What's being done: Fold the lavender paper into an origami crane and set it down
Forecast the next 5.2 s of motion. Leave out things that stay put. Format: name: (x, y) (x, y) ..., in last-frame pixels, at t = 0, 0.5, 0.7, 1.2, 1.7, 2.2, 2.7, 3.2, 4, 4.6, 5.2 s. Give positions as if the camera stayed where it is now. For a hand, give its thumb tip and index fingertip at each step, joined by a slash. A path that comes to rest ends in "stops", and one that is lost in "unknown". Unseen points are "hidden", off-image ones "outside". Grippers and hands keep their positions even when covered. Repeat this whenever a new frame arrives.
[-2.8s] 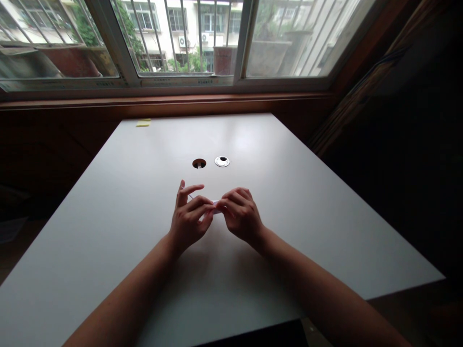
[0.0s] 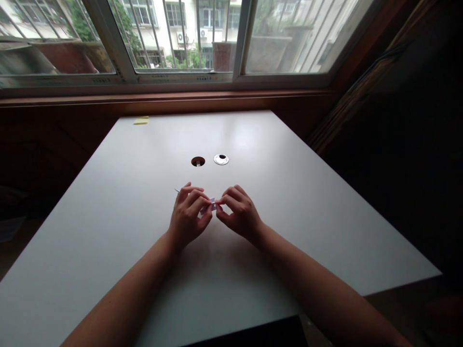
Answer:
left hand: (209, 207)/(212, 208) (211, 208)/(211, 212) (211, 208)/(211, 211) (209, 207)/(211, 208) (210, 209)/(212, 210) (207, 205)/(209, 205) (210, 207)/(211, 208) (208, 205)/(210, 199) (208, 206)/(215, 205) (210, 206)/(214, 202) (210, 210)/(214, 209)

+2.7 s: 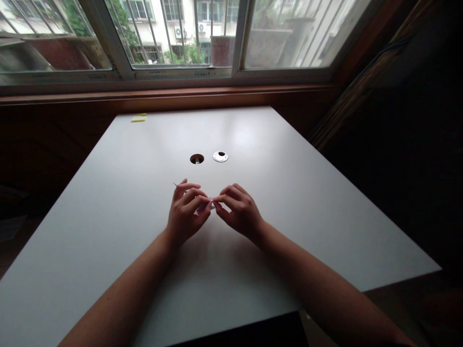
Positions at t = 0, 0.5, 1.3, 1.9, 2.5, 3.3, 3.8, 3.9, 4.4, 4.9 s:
left hand: (209, 204)/(210, 206) (207, 202)/(209, 196) (207, 204)/(214, 202) (209, 203)/(213, 199) (209, 208)/(213, 207) (210, 207)/(212, 205) stops

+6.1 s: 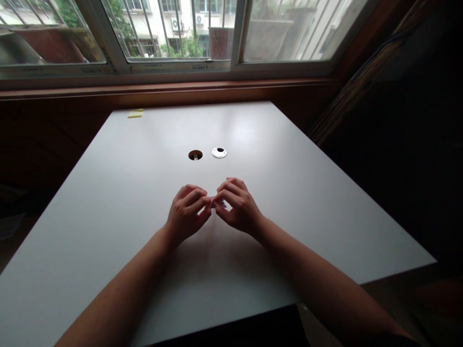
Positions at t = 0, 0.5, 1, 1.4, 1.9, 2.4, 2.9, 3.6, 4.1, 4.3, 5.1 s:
lavender origami paper crane: (213, 201) (213, 197) (214, 199) (216, 197) (214, 200) (215, 198) (222, 193) (225, 188) (216, 197) stops
left hand: (209, 205)/(212, 205) (207, 200)/(210, 196) (207, 201)/(209, 198) (206, 199)/(206, 198) (209, 203)/(211, 201) (207, 200)/(205, 203) (202, 194)/(200, 198) (196, 190)/(194, 179) (204, 199)/(208, 196) (203, 197)/(205, 195) (198, 194)/(201, 191)
right hand: (217, 202)/(216, 205) (220, 197)/(219, 199) (218, 201)/(215, 199) (220, 199)/(218, 197) (216, 202)/(214, 200) (219, 199)/(218, 201) (225, 192)/(224, 196) (227, 190)/(227, 191) (219, 201)/(216, 198) (220, 200)/(217, 196) (220, 200)/(220, 189)

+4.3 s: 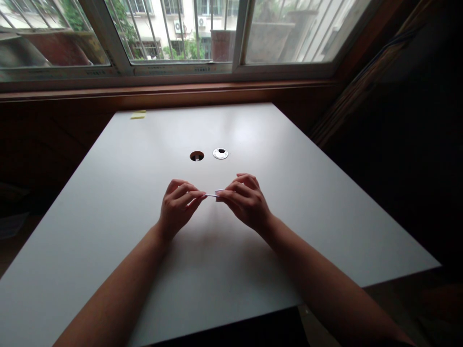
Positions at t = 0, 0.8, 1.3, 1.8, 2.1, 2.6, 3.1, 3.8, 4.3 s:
lavender origami paper crane: (218, 196) (216, 195) (214, 195) (215, 200) (210, 197) (210, 198) (209, 200) (205, 196) (203, 195)
left hand: (203, 197)/(205, 195) (199, 194)/(201, 191) (202, 197)/(204, 191) (210, 204)/(213, 198) (204, 199)/(207, 196) (208, 202)/(213, 199) (209, 205)/(213, 203) (205, 203)/(208, 201) (204, 203)/(209, 201)
right hand: (220, 200)/(218, 196) (221, 200)/(220, 189) (224, 197)/(221, 195) (219, 203)/(216, 198) (223, 199)/(220, 196) (218, 201)/(215, 198) (217, 201)/(218, 204) (226, 194)/(225, 196) (229, 191)/(228, 193)

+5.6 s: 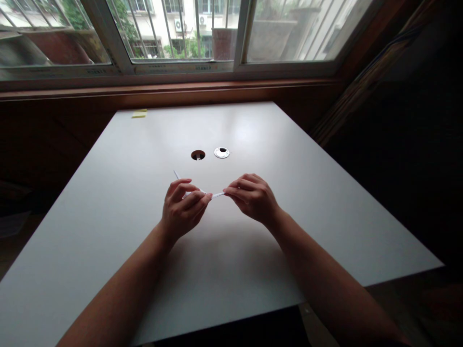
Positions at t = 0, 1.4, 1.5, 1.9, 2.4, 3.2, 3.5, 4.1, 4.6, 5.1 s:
lavender origami paper crane: (203, 195) (197, 191) (197, 191) (202, 192) (209, 192) (212, 188) (214, 189) (213, 188) (214, 189) (216, 196)
left hand: (207, 200)/(215, 199) (202, 198)/(210, 198) (202, 198)/(210, 198) (206, 200)/(215, 198) (203, 197)/(206, 192) (206, 200)/(211, 198) (206, 199)/(210, 194) (202, 197)/(208, 195) (201, 196)/(205, 192) (204, 198)/(207, 197)
right hand: (228, 195)/(224, 194) (235, 188)/(231, 187) (235, 186)/(231, 186) (224, 202)/(218, 194) (234, 193)/(225, 187) (220, 202)/(214, 199) (224, 201)/(215, 201) (224, 198)/(219, 196) (226, 196)/(221, 194) (221, 200)/(217, 195)

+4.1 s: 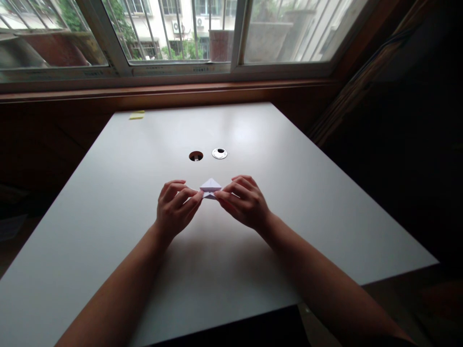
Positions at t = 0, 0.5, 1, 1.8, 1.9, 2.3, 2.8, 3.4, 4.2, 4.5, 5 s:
lavender origami paper crane: (211, 189) (212, 190) (213, 197) (217, 195) (219, 193) (223, 190) (228, 182) (216, 187) (207, 182) (209, 185) (208, 187)
left hand: (200, 199)/(205, 196) (199, 197)/(202, 193) (202, 199)/(205, 198) (204, 200)/(206, 199) (201, 198)/(202, 197) (196, 194)/(196, 193) (197, 192)/(198, 197) (205, 194)/(210, 196) (199, 190)/(198, 184) stops
right hand: (221, 199)/(216, 197) (224, 197)/(218, 195) (219, 201)/(214, 196) (220, 199)/(217, 198) (221, 197)/(219, 196) (226, 192)/(225, 192) (229, 188)/(227, 187) (218, 199)/(213, 197) (219, 196)/(218, 183) (220, 196)/(218, 182) (225, 194)/(221, 184)

